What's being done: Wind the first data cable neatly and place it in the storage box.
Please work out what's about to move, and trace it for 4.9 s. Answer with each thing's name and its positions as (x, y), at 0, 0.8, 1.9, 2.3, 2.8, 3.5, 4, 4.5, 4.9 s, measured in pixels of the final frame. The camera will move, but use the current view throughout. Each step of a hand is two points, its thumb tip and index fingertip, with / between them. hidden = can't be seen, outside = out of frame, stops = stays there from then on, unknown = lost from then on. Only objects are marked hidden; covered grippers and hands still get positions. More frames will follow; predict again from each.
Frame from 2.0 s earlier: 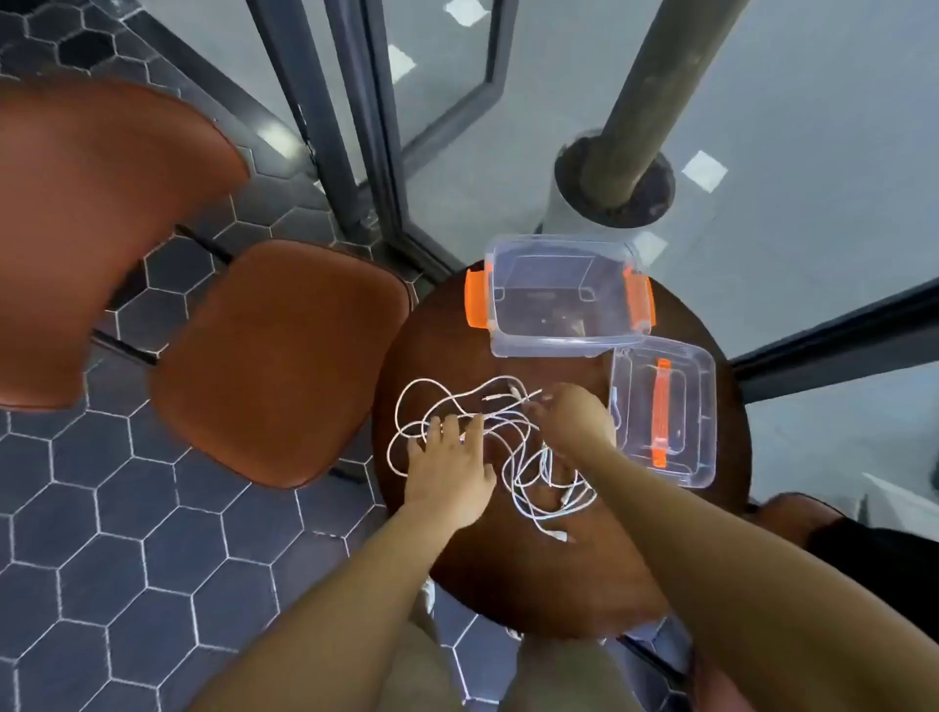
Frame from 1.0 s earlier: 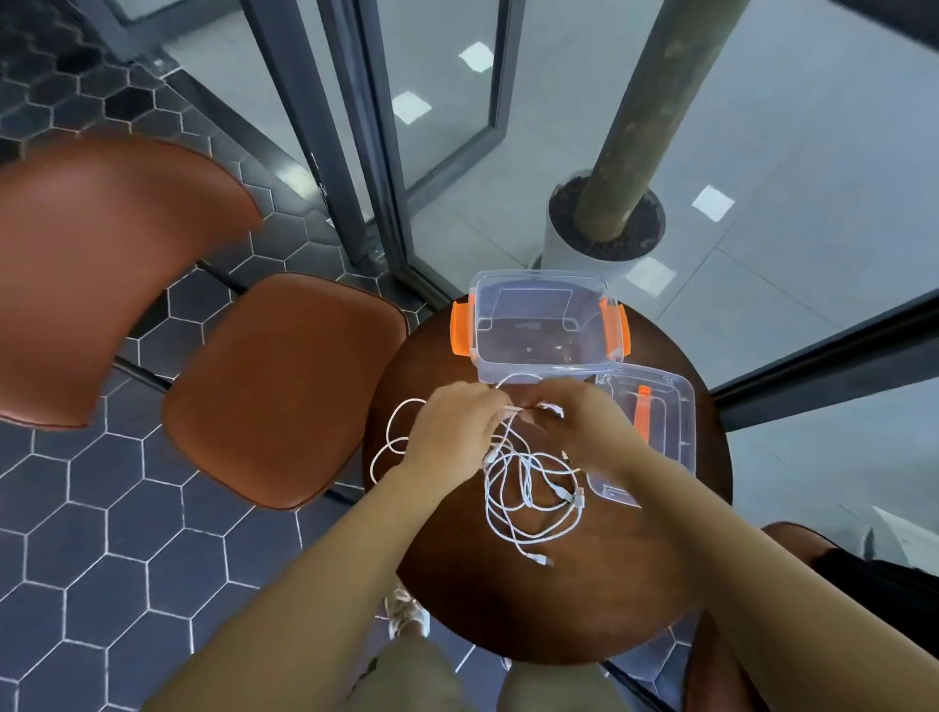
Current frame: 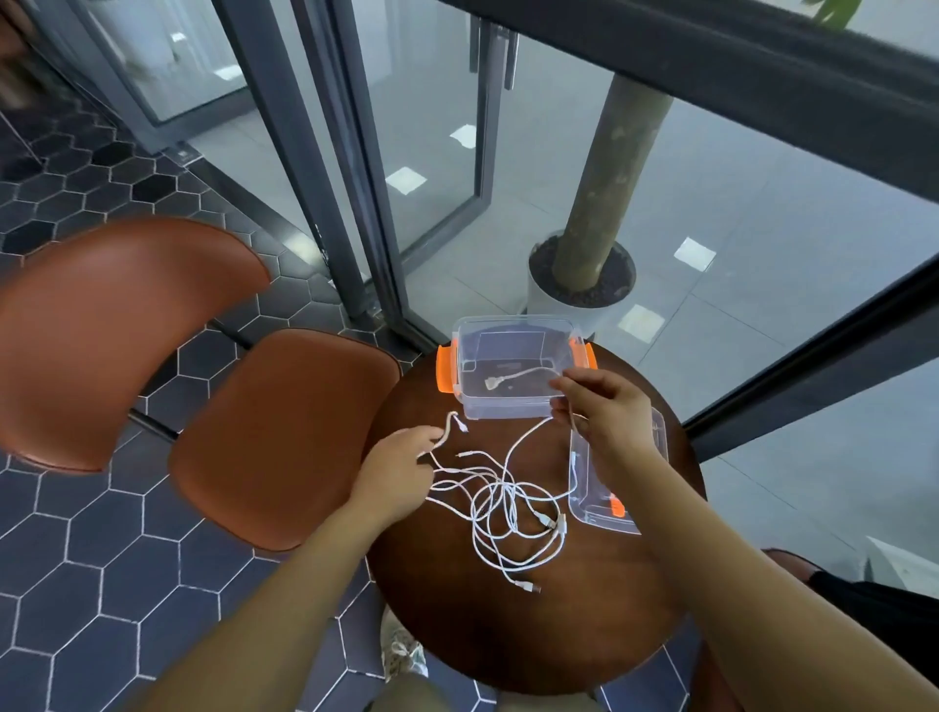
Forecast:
white data cable: (511, 445) (480, 425) (477, 415) (452, 411) (447, 423) (446, 429) (438, 413) (435, 427) (452, 442)
left hand: (418, 466)/(439, 434) (450, 372)/(483, 370) (462, 397)/(495, 407) (442, 373)/(476, 381) (428, 359)/(466, 358) (450, 402)/(479, 421) (422, 371)/(453, 376) (433, 376)/(464, 394) (460, 405)/(493, 440)
right hand: (560, 381)/(563, 378) (501, 451)/(495, 443) (495, 372)/(483, 384) (461, 404)/(466, 401) (485, 458)/(497, 478) (472, 364)/(488, 393) (458, 422)/(459, 447) (487, 447)/(499, 461) (467, 373)/(476, 394)

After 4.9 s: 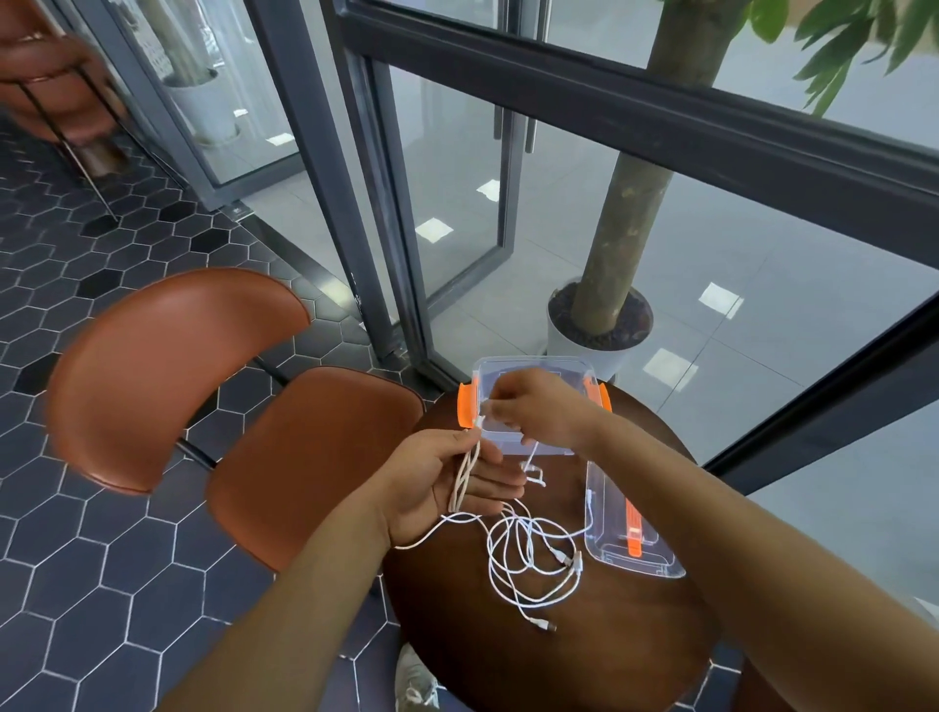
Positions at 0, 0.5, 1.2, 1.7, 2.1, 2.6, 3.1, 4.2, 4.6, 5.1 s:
white data cable: (469, 467) (458, 445) (464, 444) (480, 457) (474, 452) (471, 430) (487, 430) (526, 430) (518, 445) (510, 442)
left hand: (477, 433)/(506, 464) (450, 410)/(489, 407) (450, 389)/(475, 398) (490, 438)/(516, 465) (472, 415)/(504, 427) (469, 392)/(480, 408) (478, 407)/(483, 423) (497, 417)/(514, 422) (499, 430)/(512, 441) (494, 428)/(501, 439)
right hand: (484, 405)/(492, 424) (470, 436)/(457, 393) (503, 467)/(494, 476) (510, 400)/(524, 419) (487, 421)/(473, 421) (499, 451)/(491, 446) (516, 448)/(512, 445) (554, 434)/(548, 428) (552, 445)/(543, 427) (538, 438)/(531, 425)

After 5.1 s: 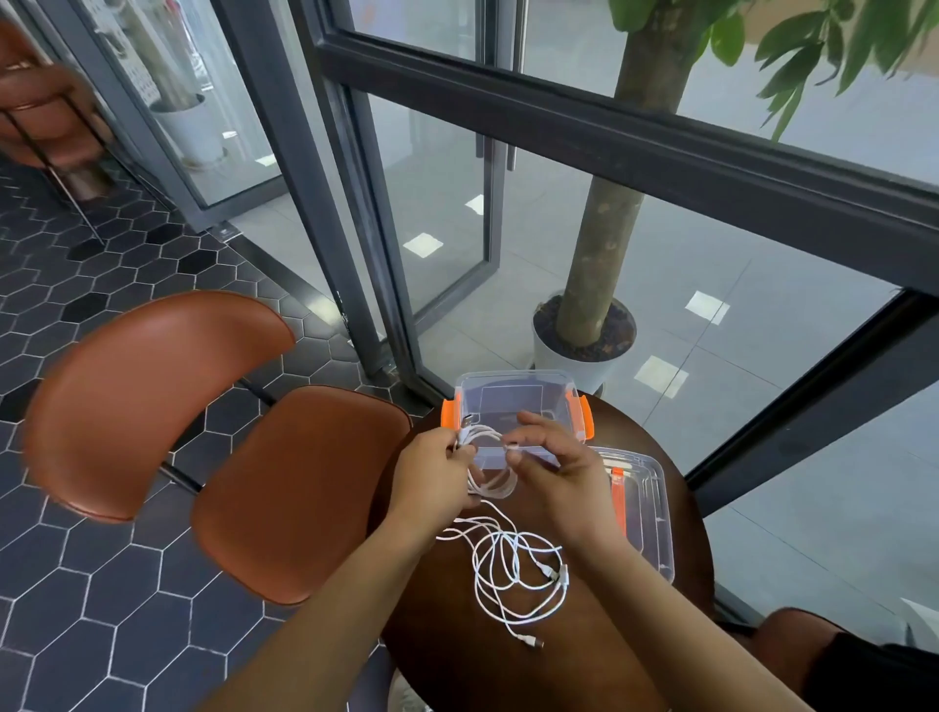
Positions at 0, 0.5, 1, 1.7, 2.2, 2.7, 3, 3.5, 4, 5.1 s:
white data cable: (486, 458) (500, 441) (503, 456) (506, 456) (507, 465) (506, 463) (513, 463) (519, 476) (511, 476) (511, 427)
left hand: (470, 444)/(478, 454) (479, 436)/(488, 441) (483, 443)/(495, 439) (485, 445)/(493, 457) (486, 451)/(492, 459) (482, 447)/(496, 453) (486, 454)/(497, 476) (501, 467)/(505, 475) (490, 465)/(503, 471) (455, 430)/(451, 410)
right hand: (512, 453)/(504, 441) (558, 423)/(559, 427) (528, 439)/(505, 447) (516, 457)/(526, 444) (513, 475)/(519, 439) (522, 465)/(530, 438) (527, 458)/(523, 449) (526, 466)/(533, 446) (525, 479)/(531, 460) (526, 424)/(525, 422)

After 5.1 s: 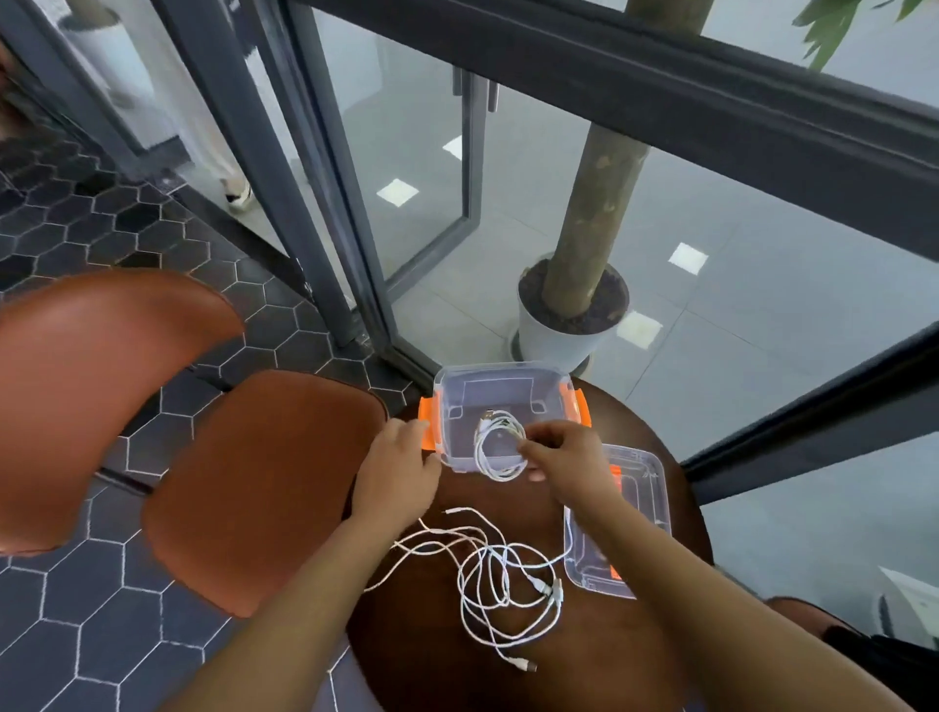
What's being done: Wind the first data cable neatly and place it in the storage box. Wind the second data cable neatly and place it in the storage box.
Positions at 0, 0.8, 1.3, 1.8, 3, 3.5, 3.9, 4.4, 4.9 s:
white data cable: (500, 445) (492, 422) (482, 432) (473, 440) stops
white data cable: (503, 577) (503, 577) (503, 577) (503, 577) (503, 577) (489, 575) (499, 556) (504, 537) (513, 517)
left hand: (434, 449)/(428, 423) (427, 415)/(412, 401) (426, 454)/(397, 422) (425, 455)/(396, 423) (426, 523)/(424, 521) (456, 577)/(467, 584) (482, 556)/(476, 573) (494, 505)/(503, 507) (484, 499)/(490, 493)
right hand: (520, 443)/(518, 442) (506, 419)/(503, 415) (504, 427)/(493, 430) (489, 436)/(485, 435) (494, 508)/(496, 513) (496, 590)/(501, 580) (523, 555)/(517, 556) (524, 581)/(511, 566) (548, 565)/(555, 560)

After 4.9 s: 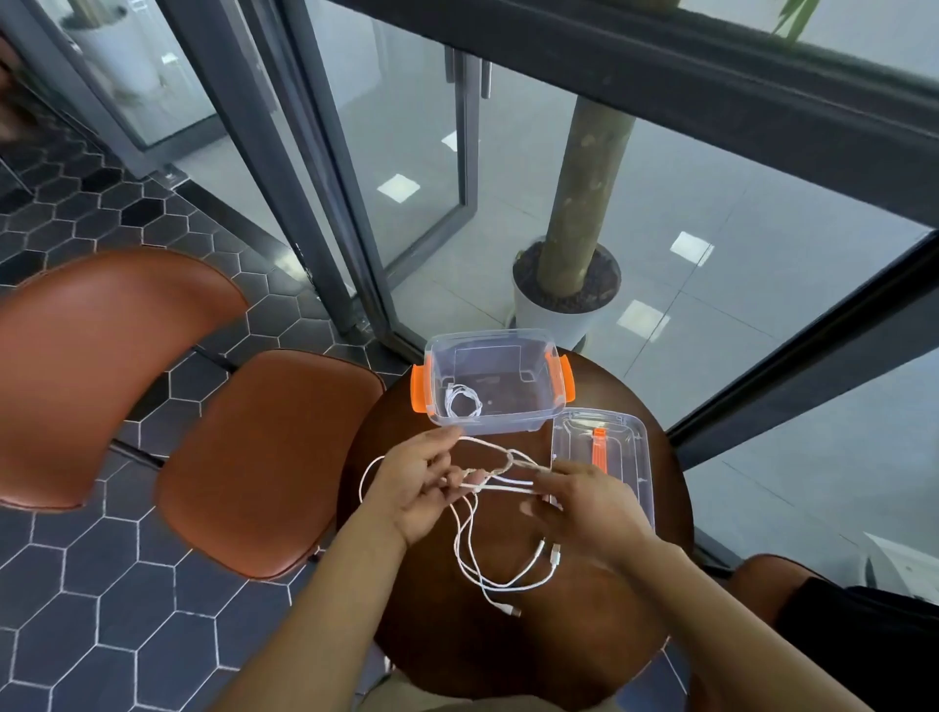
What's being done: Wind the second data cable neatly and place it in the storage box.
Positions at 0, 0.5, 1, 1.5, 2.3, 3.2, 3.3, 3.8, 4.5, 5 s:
white data cable: (494, 462) (494, 454) (474, 487) (494, 475) (479, 464) (474, 454) (477, 452) (460, 428) (499, 441) (478, 470)
left hand: (464, 439)/(471, 436) (409, 430)/(406, 445) (420, 434)/(447, 434) (489, 486)/(488, 457) (440, 391)/(466, 398) (474, 415)/(503, 421) (473, 413)/(505, 413) (429, 378)/(455, 382) (487, 431)/(505, 454) (475, 423)/(507, 429)
right hand: (523, 499)/(532, 498) (557, 491)/(561, 498) (570, 507)/(539, 494) (487, 427)/(480, 417) (500, 489)/(490, 499) (487, 416)/(474, 404) (484, 421)/(488, 412) (493, 465)/(493, 469) (498, 396)/(513, 415) (482, 412)/(491, 415)

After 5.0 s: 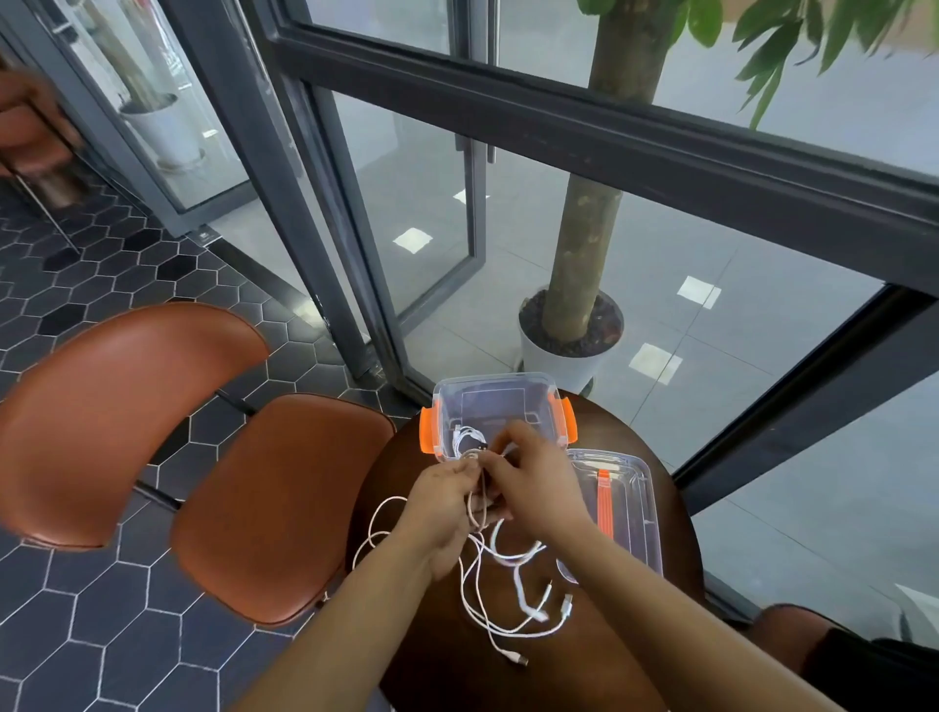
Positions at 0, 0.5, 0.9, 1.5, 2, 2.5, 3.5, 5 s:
white data cable: (481, 506) (482, 492) (466, 476) (408, 430) (388, 429) (363, 414) (398, 377) (479, 484)
left hand: (477, 461)/(507, 466) (473, 445)/(500, 450) (439, 419)/(463, 423) (353, 379)/(364, 380) (314, 383)/(323, 381) (271, 373)/(281, 371) (343, 321)/(358, 324) (479, 469)/(447, 482)
right hand: (483, 449)/(491, 453) (486, 473)/(467, 459) (494, 509)/(483, 508) (536, 514)/(517, 502) (539, 514)/(536, 497) (597, 477)/(582, 465) (447, 502)/(467, 444) (498, 463)/(491, 461)

